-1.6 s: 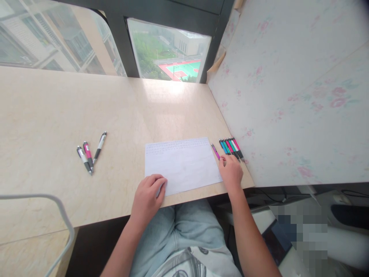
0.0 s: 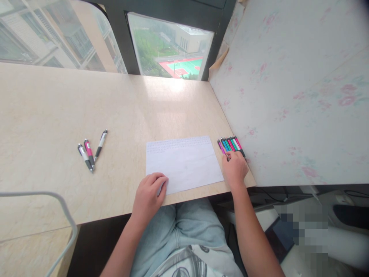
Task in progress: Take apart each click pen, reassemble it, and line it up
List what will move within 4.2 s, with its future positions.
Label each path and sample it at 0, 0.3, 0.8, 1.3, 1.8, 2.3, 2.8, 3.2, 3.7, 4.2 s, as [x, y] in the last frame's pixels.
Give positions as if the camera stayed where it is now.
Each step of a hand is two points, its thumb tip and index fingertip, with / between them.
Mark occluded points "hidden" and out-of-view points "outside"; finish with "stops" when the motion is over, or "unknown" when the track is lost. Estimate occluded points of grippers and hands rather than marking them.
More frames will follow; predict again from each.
white click pen (barrel): [101, 145] [101, 145] [101, 145] [101, 145] [101, 145] [103, 140] [138, 159] [164, 176] [163, 181] [162, 183]
left hand: [166, 183]/[169, 182] [165, 184]/[168, 182] [165, 184]/[169, 182] [128, 175]/[132, 171] [98, 162]/[99, 156] [107, 145]/[104, 143] [141, 160]/[141, 155] [167, 178]/[163, 173] [171, 183]/[173, 179] [172, 184]/[174, 181]
right hand: [227, 156]/[227, 155] [228, 155]/[227, 155] [227, 156]/[226, 155] [200, 167]/[198, 168] [198, 167]/[195, 163] [197, 167]/[194, 165] [199, 166]/[196, 164] [190, 176]/[187, 186] [188, 176]/[189, 193] [186, 177]/[188, 194]

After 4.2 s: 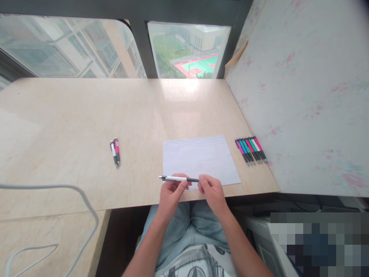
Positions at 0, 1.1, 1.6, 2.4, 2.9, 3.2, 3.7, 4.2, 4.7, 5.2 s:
white click pen (barrel): [178, 178] [178, 178] [179, 180] [179, 180] [175, 176] [169, 173] [162, 170] [163, 170] [170, 173] [168, 171]
small silver pen tip: hidden hidden hidden hidden [200, 177] [202, 171] [194, 160] [187, 152] stops
black rubber pen grip: hidden hidden hidden hidden hidden hidden hidden hidden [189, 176] [207, 169]
left hand: [187, 181]/[189, 178] [188, 180]/[191, 180] [191, 180]/[192, 180] [190, 180]/[192, 179] [185, 177]/[186, 175] [178, 174]/[180, 172] [173, 172]/[176, 171] [173, 172]/[177, 171] [181, 176]/[183, 174] [174, 173]/[177, 170]
right hand: [201, 175]/[202, 192] [199, 183]/[196, 186] [201, 179]/[199, 188] [201, 181]/[199, 182] [203, 179]/[200, 177] [204, 173]/[201, 173] [194, 158]/[191, 159] [189, 154]/[185, 151] [189, 174]/[188, 178] [209, 171]/[205, 169]

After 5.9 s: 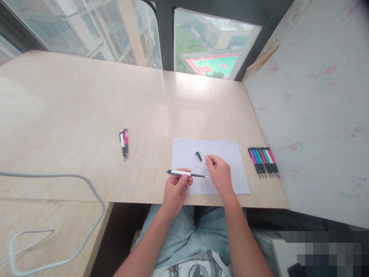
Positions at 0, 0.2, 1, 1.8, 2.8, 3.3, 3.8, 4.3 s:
white click pen (barrel): [180, 173] [183, 175] [189, 181] [186, 178] [185, 178] [184, 177] [181, 175] [179, 174]
black lower pen tube: [198, 175] [201, 178] [205, 186] [204, 184] [204, 183] [204, 183] [205, 181] [210, 179]
left hand: [187, 175]/[188, 172] [191, 177]/[192, 174] [198, 184]/[198, 183] [195, 180]/[195, 179] [194, 179]/[195, 179] [194, 179]/[195, 178] [188, 176]/[190, 174] [186, 175]/[187, 173]
right hand: [207, 159]/[203, 162] [210, 168]/[201, 178] [207, 186]/[203, 191] [209, 185]/[207, 192] [207, 188]/[206, 182] [206, 186]/[204, 180] [211, 185]/[209, 183] [217, 183]/[214, 181]

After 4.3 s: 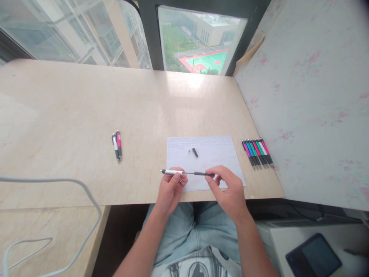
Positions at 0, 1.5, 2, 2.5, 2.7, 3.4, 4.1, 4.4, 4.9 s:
white click pen (barrel): [173, 172] [170, 171] [177, 174] [178, 175] [174, 172] [173, 173] [174, 171] [174, 172] [180, 176]
black lower pen tube: [202, 174] [198, 150] stops
thin ink refill: [189, 173] [188, 174] [197, 179] [198, 179] [194, 174] [194, 176] [211, 175] [210, 158] [205, 157]
tiny pen spring: hidden hidden hidden [205, 180] [211, 178] [201, 156] [202, 154] [202, 154] hidden
left hand: [179, 173]/[181, 171] [176, 172]/[178, 170] [187, 176]/[188, 175] [189, 177]/[188, 174] [183, 173]/[182, 170] [182, 174]/[182, 171] [184, 173]/[183, 171] [185, 174]/[185, 172] [190, 178]/[192, 177]
right hand: [210, 178]/[207, 175] [202, 155]/[201, 154] [204, 178]/[204, 188] [207, 181]/[205, 186] [213, 177]/[211, 182] [203, 157]/[200, 159] [219, 181]/[216, 182] [215, 165]/[212, 166] [200, 173]/[196, 176]

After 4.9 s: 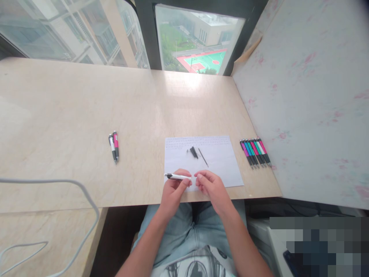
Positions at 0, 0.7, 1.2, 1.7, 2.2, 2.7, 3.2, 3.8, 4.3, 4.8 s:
white click pen (barrel): [179, 177] [189, 179] [184, 179] [183, 178] [194, 182] [190, 178] [211, 157] stops
left hand: [189, 179]/[191, 178] [198, 180]/[196, 180] [195, 179]/[192, 179] [193, 179]/[191, 178] [199, 183]/[199, 181] [196, 180]/[195, 179] [190, 179]/[191, 175] [190, 180]/[193, 178] [184, 176]/[186, 176] [185, 178]/[186, 178]
right hand: [199, 174]/[195, 177] [203, 179]/[201, 178] [210, 157]/[207, 156] [207, 168]/[205, 166] [201, 178]/[197, 177] [199, 184]/[197, 181] [214, 168]/[214, 167] [215, 164]/[214, 168] [210, 175]/[214, 189] [211, 173]/[212, 184]

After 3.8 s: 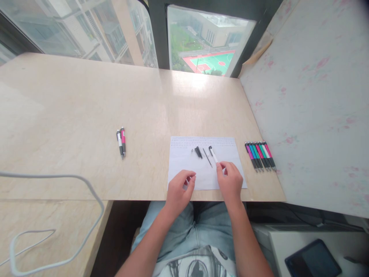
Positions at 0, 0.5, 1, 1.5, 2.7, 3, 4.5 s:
white click pen (barrel): [214, 155] [213, 155] [213, 155] [214, 153] [180, 167] [180, 168] [174, 166]
left hand: [194, 178]/[196, 177] [188, 175]/[189, 175] [189, 176]/[190, 176] [190, 179]/[192, 180] [184, 170]/[187, 169] [186, 171]/[187, 169] [176, 167]/[177, 166]
right hand: [219, 165]/[217, 169] [213, 175]/[217, 189] [215, 173]/[215, 184] [219, 159]/[218, 162] [211, 155]/[207, 155] [207, 164]/[205, 162] [211, 165]/[212, 163]

